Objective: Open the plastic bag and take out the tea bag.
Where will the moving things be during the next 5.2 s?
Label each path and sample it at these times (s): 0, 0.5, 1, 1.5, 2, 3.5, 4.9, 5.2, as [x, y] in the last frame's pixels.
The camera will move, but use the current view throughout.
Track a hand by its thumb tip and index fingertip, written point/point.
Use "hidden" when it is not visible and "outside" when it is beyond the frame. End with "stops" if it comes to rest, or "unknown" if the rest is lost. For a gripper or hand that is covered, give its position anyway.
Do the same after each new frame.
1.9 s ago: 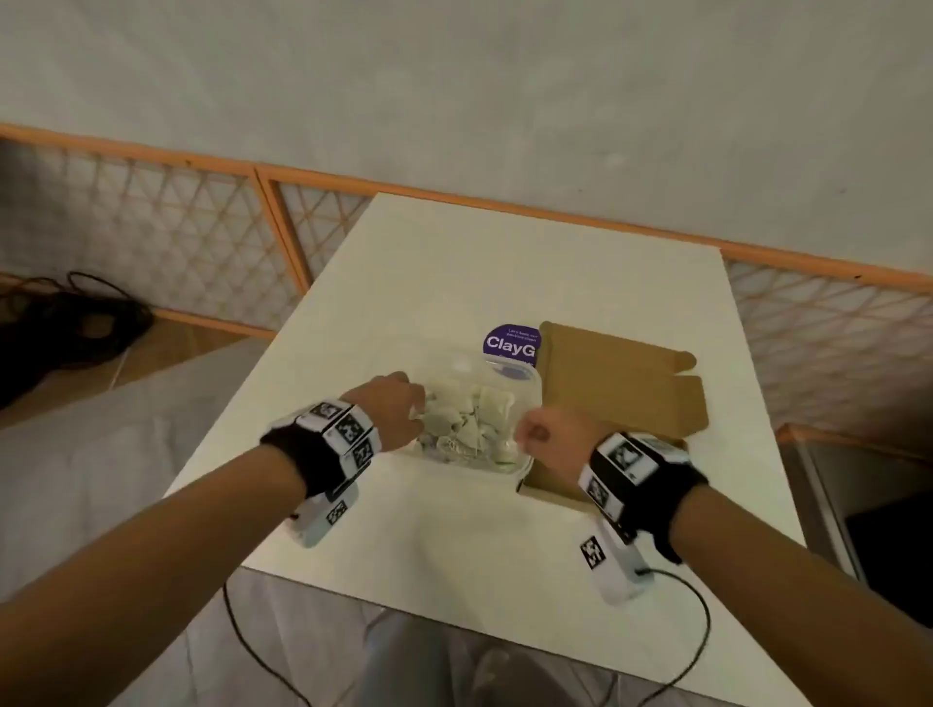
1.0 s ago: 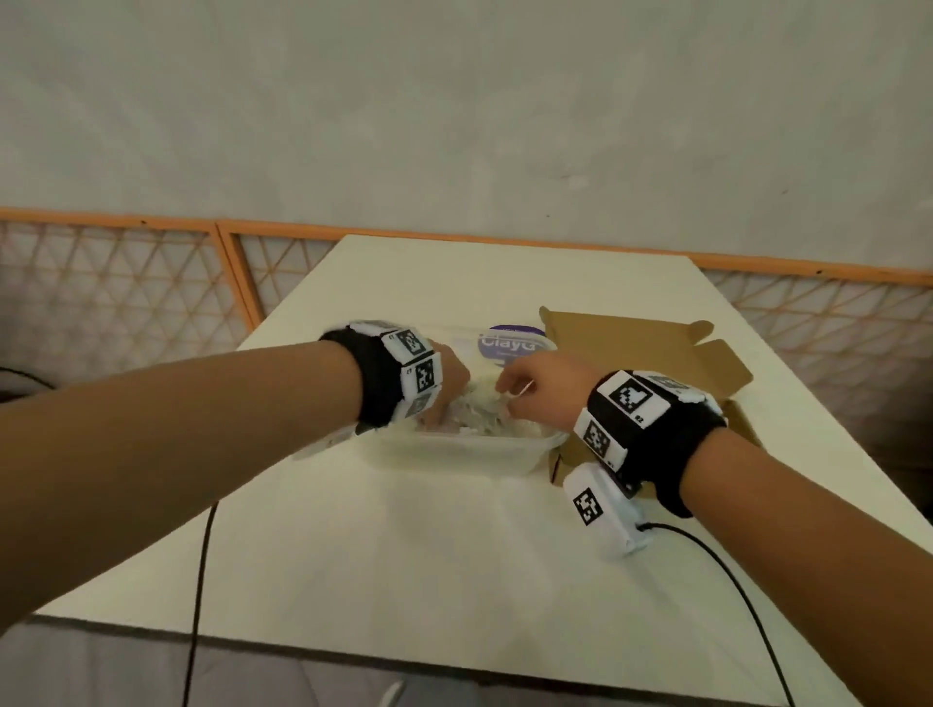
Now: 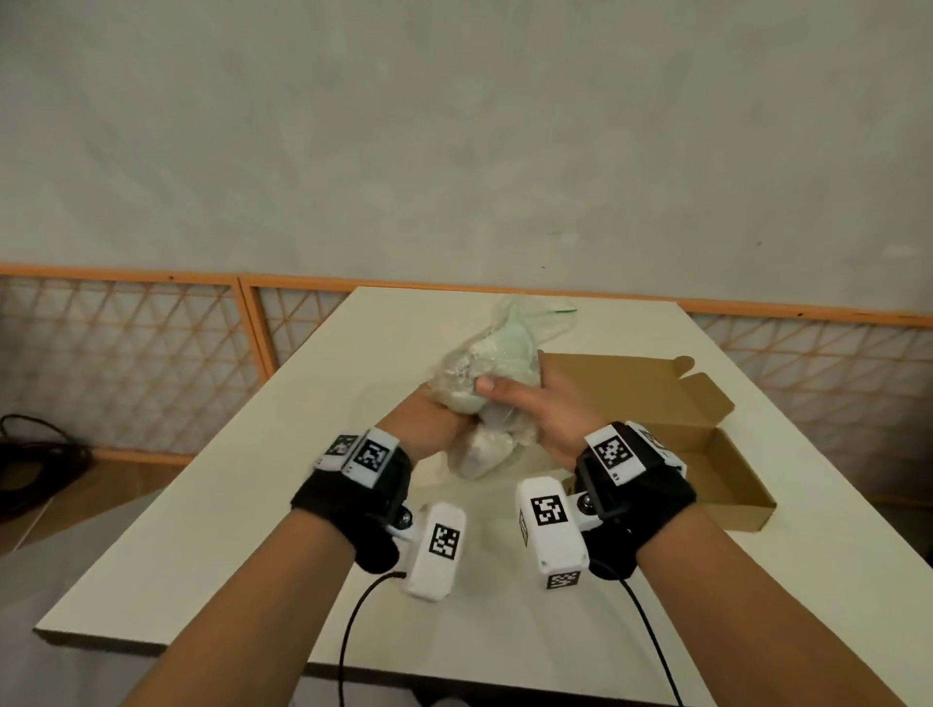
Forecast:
clear zip plastic bag: [491, 386] [538, 397] [552, 345] [526, 395] [543, 402] [541, 397] [523, 401] [525, 398]
clear plastic container: [464, 447] [455, 436] [471, 443] [514, 463] stops
left hand: [472, 395]/[493, 389] [466, 480]/[466, 489] [537, 402]/[498, 325] [499, 359]/[483, 341] [526, 508]/[523, 506] [490, 365]/[502, 367] [477, 350]/[505, 371] [463, 390]/[470, 386]
right hand: [469, 384]/[479, 360] [508, 388]/[524, 371] [491, 336]/[536, 324] [558, 346]/[569, 363] [615, 379]/[606, 384] [606, 376]/[601, 374] [548, 406]/[559, 424] [583, 388]/[576, 384]

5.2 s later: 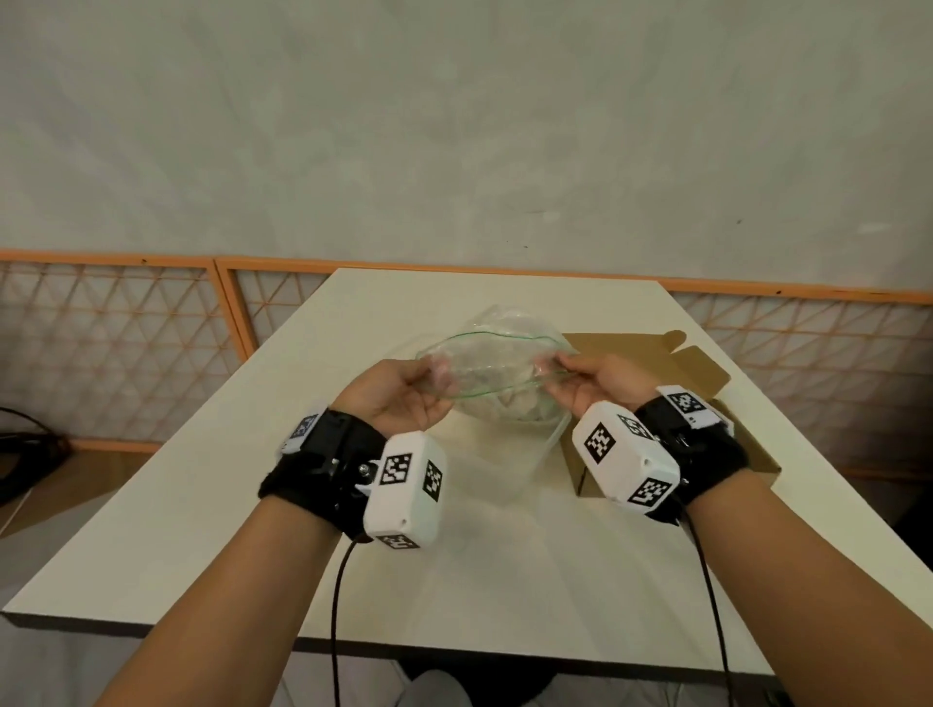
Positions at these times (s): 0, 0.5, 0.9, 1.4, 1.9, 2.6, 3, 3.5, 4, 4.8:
clear zip plastic bag: [499, 372] [481, 382] [486, 361] [490, 375] [498, 356] [488, 354] [493, 367] [492, 377] [478, 369] [506, 426]
left hand: [437, 365]/[444, 360] [440, 345]/[452, 350] [455, 335]/[461, 347] [453, 312]/[479, 338] [479, 341]/[459, 348] [443, 324]/[451, 340] [461, 356]/[465, 354] [453, 349]/[458, 360] [461, 356]/[470, 345] [468, 406]/[487, 377]
right hand: [557, 361]/[550, 357] [524, 343]/[506, 365] [530, 339]/[533, 341] [519, 332]/[495, 348] [516, 356]/[509, 340] [547, 380]/[536, 346] [532, 340]/[518, 356] [536, 369]/[530, 371] [445, 372]/[469, 331] [486, 384]/[502, 382]

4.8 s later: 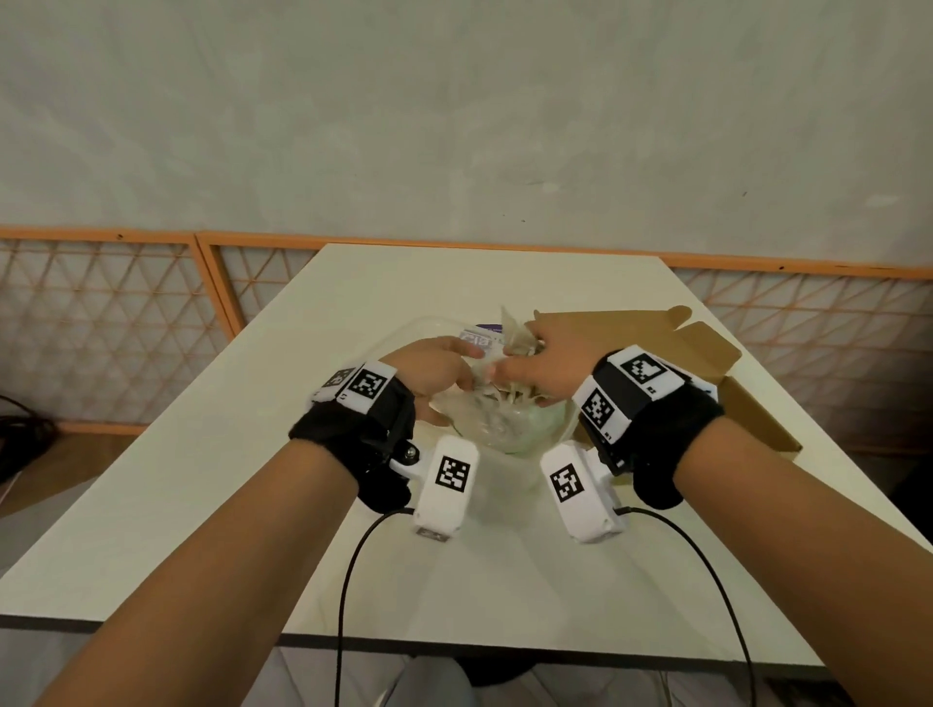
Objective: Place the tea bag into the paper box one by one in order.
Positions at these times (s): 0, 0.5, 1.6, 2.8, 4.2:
clear zip plastic bag: [506, 411] [493, 408] [499, 432] [500, 420] [455, 404]
bunch of tea bags: hidden [499, 363] [460, 356] [425, 316] [471, 294]
left hand: [466, 389]/[485, 359] [451, 409]/[467, 371] [461, 340]/[463, 337] [444, 294]/[448, 298] [482, 268]/[490, 262]
right hand: [485, 366]/[502, 365] [515, 349]/[516, 333] [473, 431]/[475, 369] [485, 401]/[481, 372] [520, 414]/[516, 402]

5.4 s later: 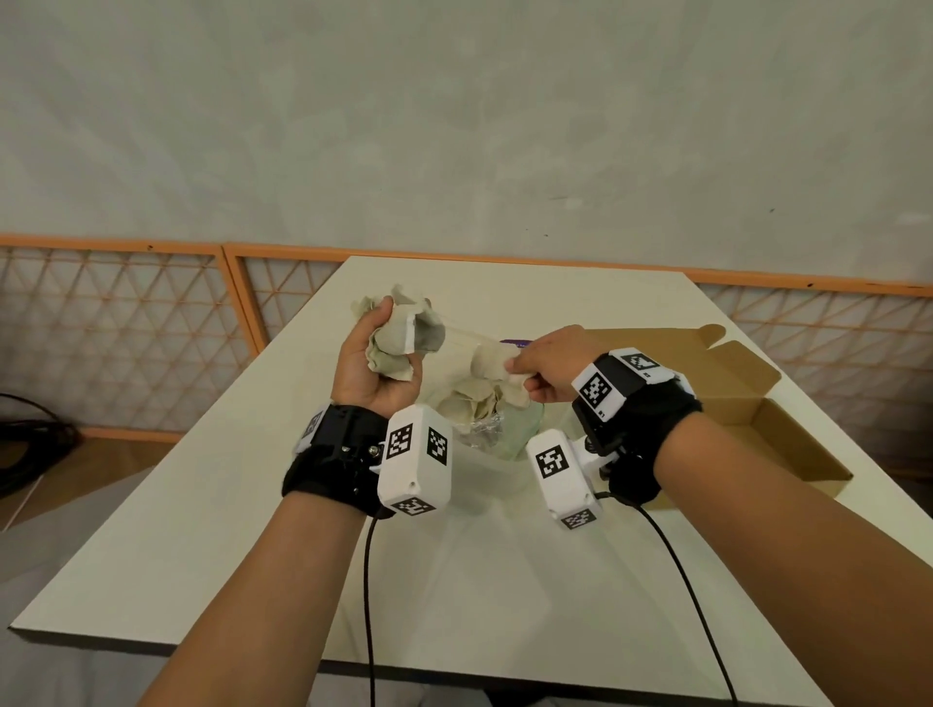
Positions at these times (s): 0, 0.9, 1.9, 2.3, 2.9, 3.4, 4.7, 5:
brown cardboard box: [700, 405] [700, 405] [686, 481] [682, 487] stops
bunch of tea bags: [399, 329] [476, 359] [567, 403] [586, 456] [553, 467] [514, 442] [528, 450] [530, 450]
white tea bag with string: hidden hidden hidden hidden hidden [642, 435] [641, 478] [614, 485]
left hand: [394, 300]/[411, 293] [492, 333]/[505, 336] [583, 372]/[594, 378] [606, 428]/[598, 413] [577, 444]/[594, 438] [532, 417]/[547, 413] [548, 431]/[558, 407] [540, 420]/[551, 416]
right hand: [505, 367]/[514, 370] [654, 394]/[638, 391] [581, 553]/[554, 535] [654, 467]/[636, 457] [589, 432]/[595, 432] [633, 454]/[611, 408] [644, 441]/[638, 434] [604, 440]/[594, 455]

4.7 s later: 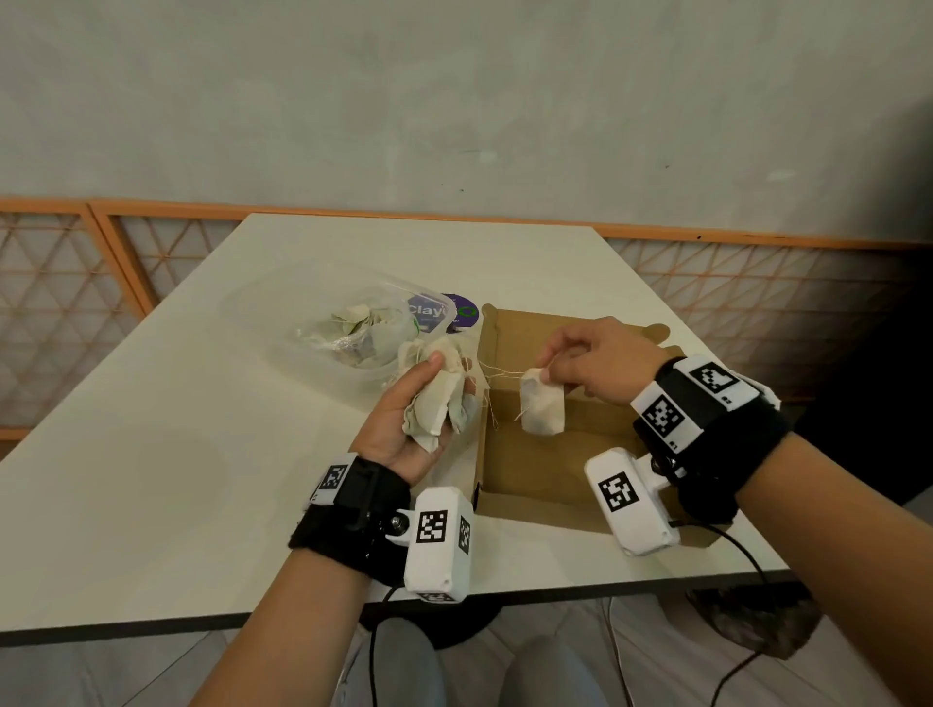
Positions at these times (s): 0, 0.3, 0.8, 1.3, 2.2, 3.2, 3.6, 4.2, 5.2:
bunch of tea bags: [436, 388] [439, 389] [449, 384] [443, 386] [445, 388] [432, 381] [435, 379] [453, 390] [461, 390]
white tea bag with string: [541, 404] [515, 411] [506, 391] [510, 426] [503, 462] [512, 454] [512, 445] [545, 372] [521, 413]
white tea bag with string: hidden hidden hidden [543, 441] [522, 404] [527, 452] [514, 442] [544, 369] [512, 345]
left hand: [447, 362]/[467, 348] [447, 359]/[458, 355] [457, 366]/[481, 355] [453, 365]/[464, 367] [459, 367]/[466, 368] [443, 365]/[444, 361] [446, 367]/[449, 365] [474, 374]/[476, 361] [480, 399]/[502, 357]
right hand: [545, 371]/[539, 366] [507, 371]/[499, 387] [481, 356]/[502, 373] [514, 409]/[524, 407] [513, 391]/[524, 392] [506, 435]/[502, 428] [497, 419]/[492, 413] [552, 352]/[541, 330] [521, 306]/[520, 314]

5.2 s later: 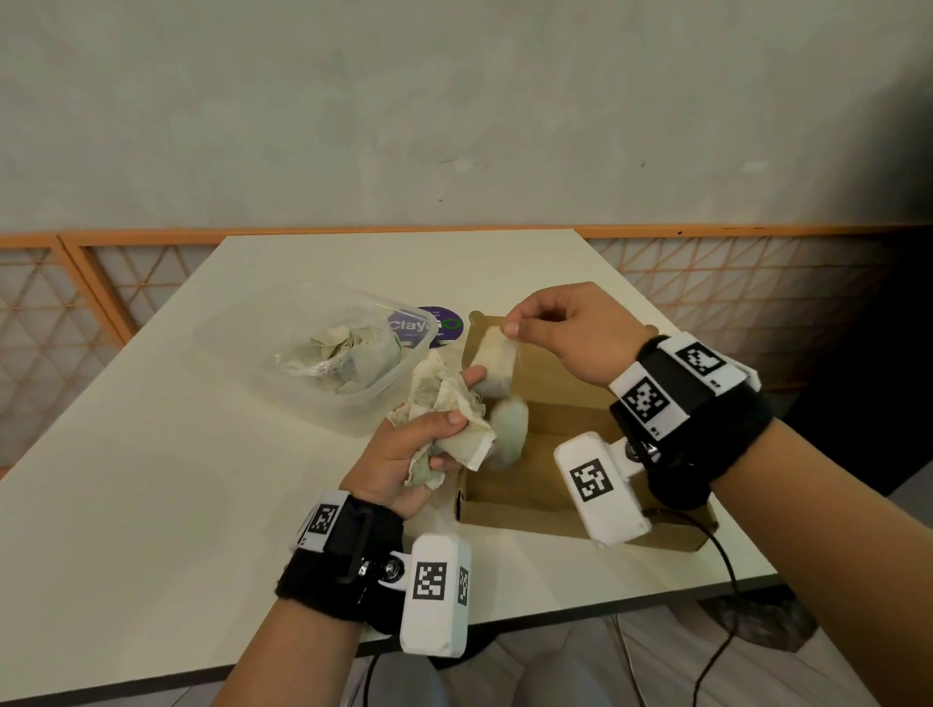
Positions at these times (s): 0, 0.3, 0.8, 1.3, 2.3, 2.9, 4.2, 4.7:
white tea bag with string: [506, 433] [512, 494] [509, 496] hidden hidden hidden hidden hidden
white tea bag with string: [494, 360] [485, 360] [472, 358] [489, 348] [484, 368] [491, 364] [493, 378] [503, 382]
left hand: [463, 422]/[485, 374] [471, 424]/[479, 375] [463, 408]/[467, 369] [473, 422]/[482, 371] [466, 422]/[457, 384] [467, 416]/[478, 367] stops
right hand: [502, 320]/[501, 328] [525, 352]/[510, 347] [553, 492]/[518, 494] [503, 350]/[503, 345] [507, 360]/[512, 365] [498, 338]/[502, 344] [484, 362]/[480, 347] [484, 365]/[476, 350]

